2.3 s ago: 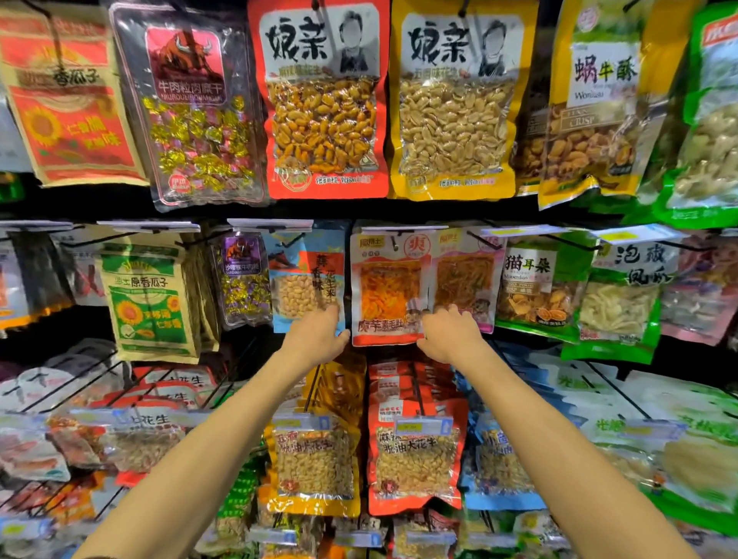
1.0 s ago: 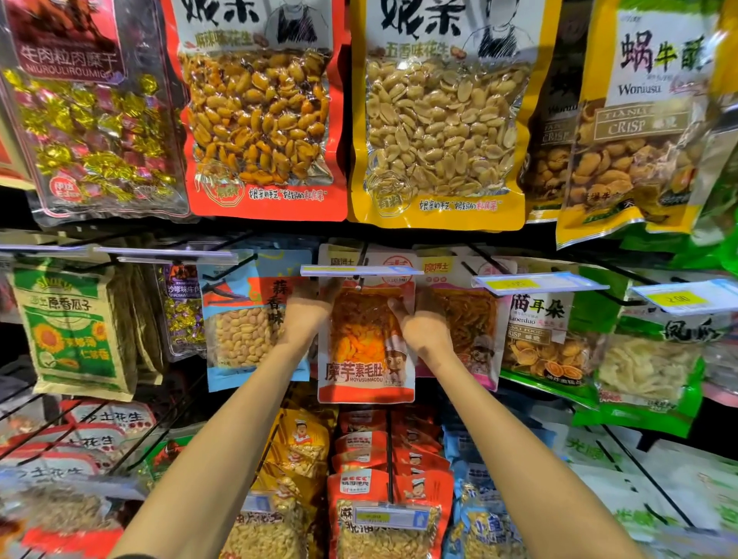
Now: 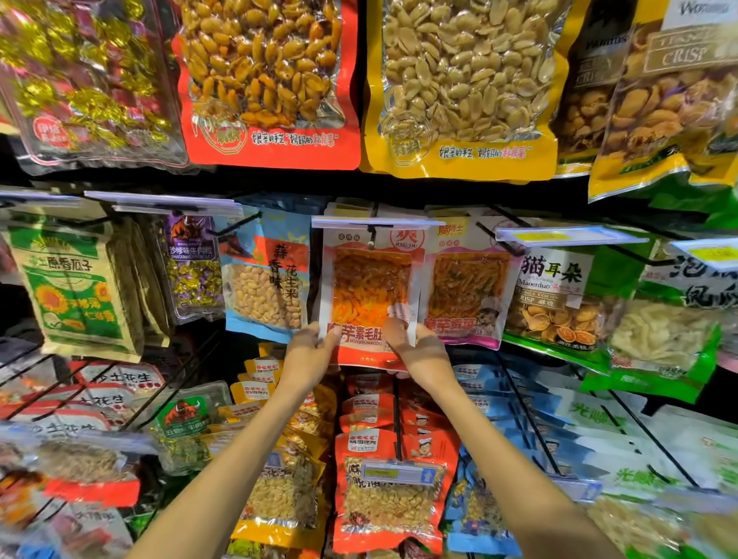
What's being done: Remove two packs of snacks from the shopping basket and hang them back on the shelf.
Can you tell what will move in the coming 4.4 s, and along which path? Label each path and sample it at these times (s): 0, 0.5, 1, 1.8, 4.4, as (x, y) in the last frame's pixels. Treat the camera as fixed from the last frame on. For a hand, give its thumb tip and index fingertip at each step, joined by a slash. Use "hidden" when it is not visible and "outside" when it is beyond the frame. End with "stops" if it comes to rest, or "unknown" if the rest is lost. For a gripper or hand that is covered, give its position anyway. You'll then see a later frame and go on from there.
left hand: (342, 322)/(332, 332) (335, 336)/(318, 348) (321, 362)/(306, 336) (390, 367)/(371, 339) (451, 259)/(435, 261)
right hand: (385, 326)/(391, 336) (389, 331)/(396, 343) (407, 372)/(430, 355) (481, 377)/(501, 345) (495, 273)/(489, 281)

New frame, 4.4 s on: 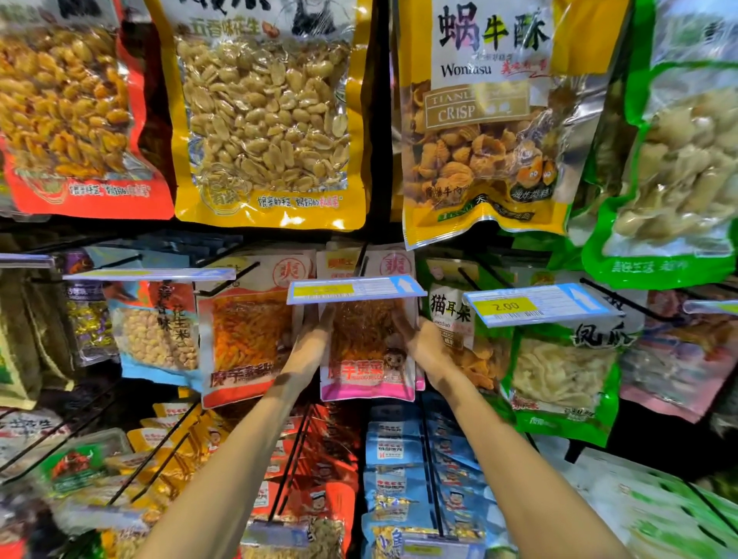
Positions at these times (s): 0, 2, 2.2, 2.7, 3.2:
left hand: (340, 299)/(335, 299) (339, 363)/(329, 368) (332, 387)/(314, 351) (325, 424)/(306, 388) (394, 429)/(378, 394)
right hand: (391, 311)/(389, 319) (385, 367)/(406, 372) (395, 383)/(416, 366) (430, 415)/(442, 388) (502, 416)/(518, 409)

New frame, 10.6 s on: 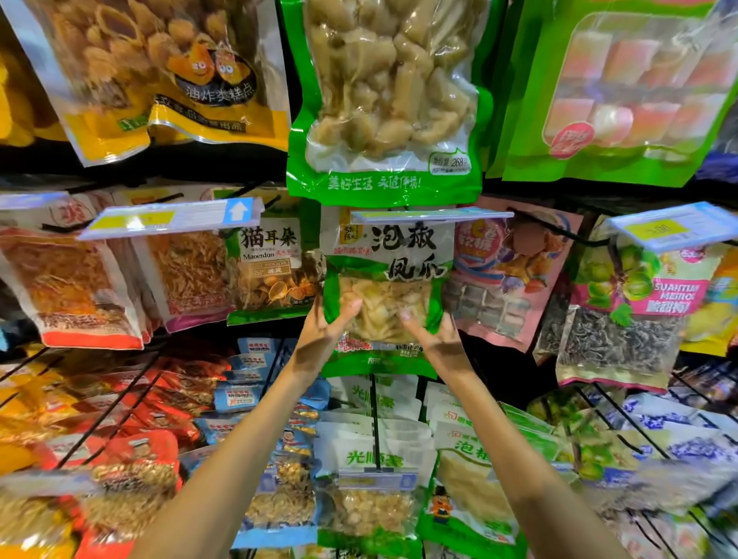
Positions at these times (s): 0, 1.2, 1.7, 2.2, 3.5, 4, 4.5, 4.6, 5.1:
pink soft candy packs: (505, 277) (505, 277) (505, 277) (505, 277) (495, 271) (490, 271) (490, 277) (489, 276) (485, 272)
left hand: (355, 305)/(340, 291) (364, 303)/(334, 294) (360, 345)/(326, 322) (484, 372)/(445, 354) (469, 309)/(446, 317) unknown
right hand: (402, 303)/(430, 305) (405, 318)/(429, 314) (448, 344)/(465, 318) (548, 373)/(548, 333) (531, 309)/(541, 311) (526, 309)/(523, 309) (558, 290)/(539, 287) (533, 292)/(524, 290) (518, 304)/(523, 311)

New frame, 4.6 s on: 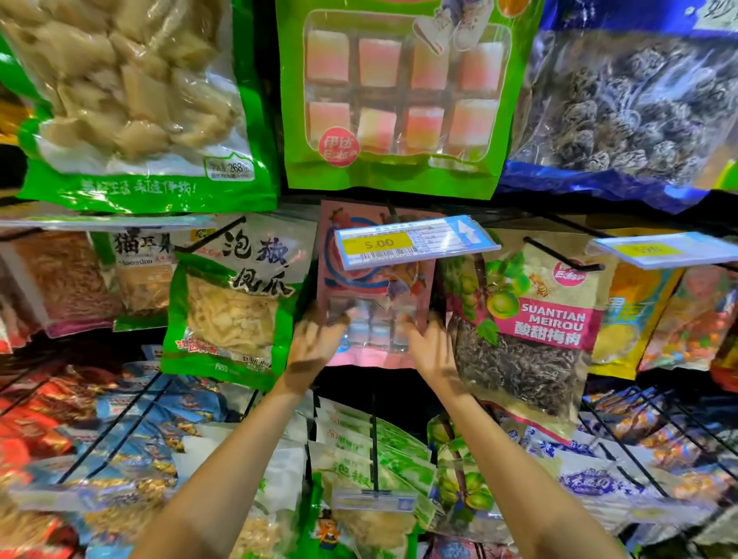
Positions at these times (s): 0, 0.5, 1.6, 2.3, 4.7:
Suantian Meirou dried plum packs: (528, 325) (528, 325) (528, 325) (528, 325) (507, 315)
left hand: (345, 303)/(345, 289) (351, 315)/(331, 309) (349, 362)/(328, 349) (376, 416)/(351, 380) (485, 336)/(441, 335)
right hand: (419, 307)/(418, 304) (407, 319)/(421, 326) (395, 368)/(407, 347) (429, 423)/(426, 386) (522, 351)/(535, 340)

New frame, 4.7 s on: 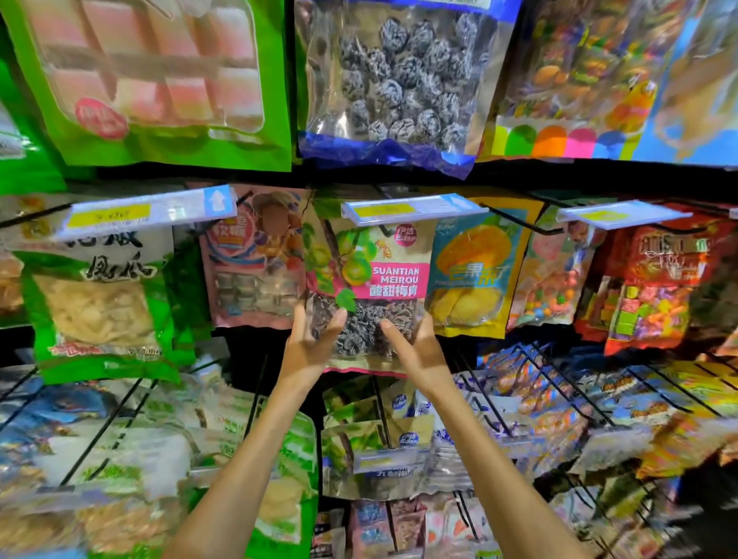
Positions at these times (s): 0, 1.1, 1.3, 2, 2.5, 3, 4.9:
Suantian Meirou dried plum packs: (367, 286) (373, 283) (376, 283) (392, 289) stops
left hand: (343, 307)/(322, 311) (347, 311)/(307, 307) (356, 310)/(317, 308) (427, 351)/(393, 323) (478, 318)/(453, 297) (471, 291)/(433, 300) unknown
right hand: (382, 318)/(410, 308) (385, 319)/(405, 320) (391, 325)/(416, 330) (481, 344)/(484, 316) (524, 326)/(526, 298) (511, 290)/(523, 283) (492, 287)/(519, 299)

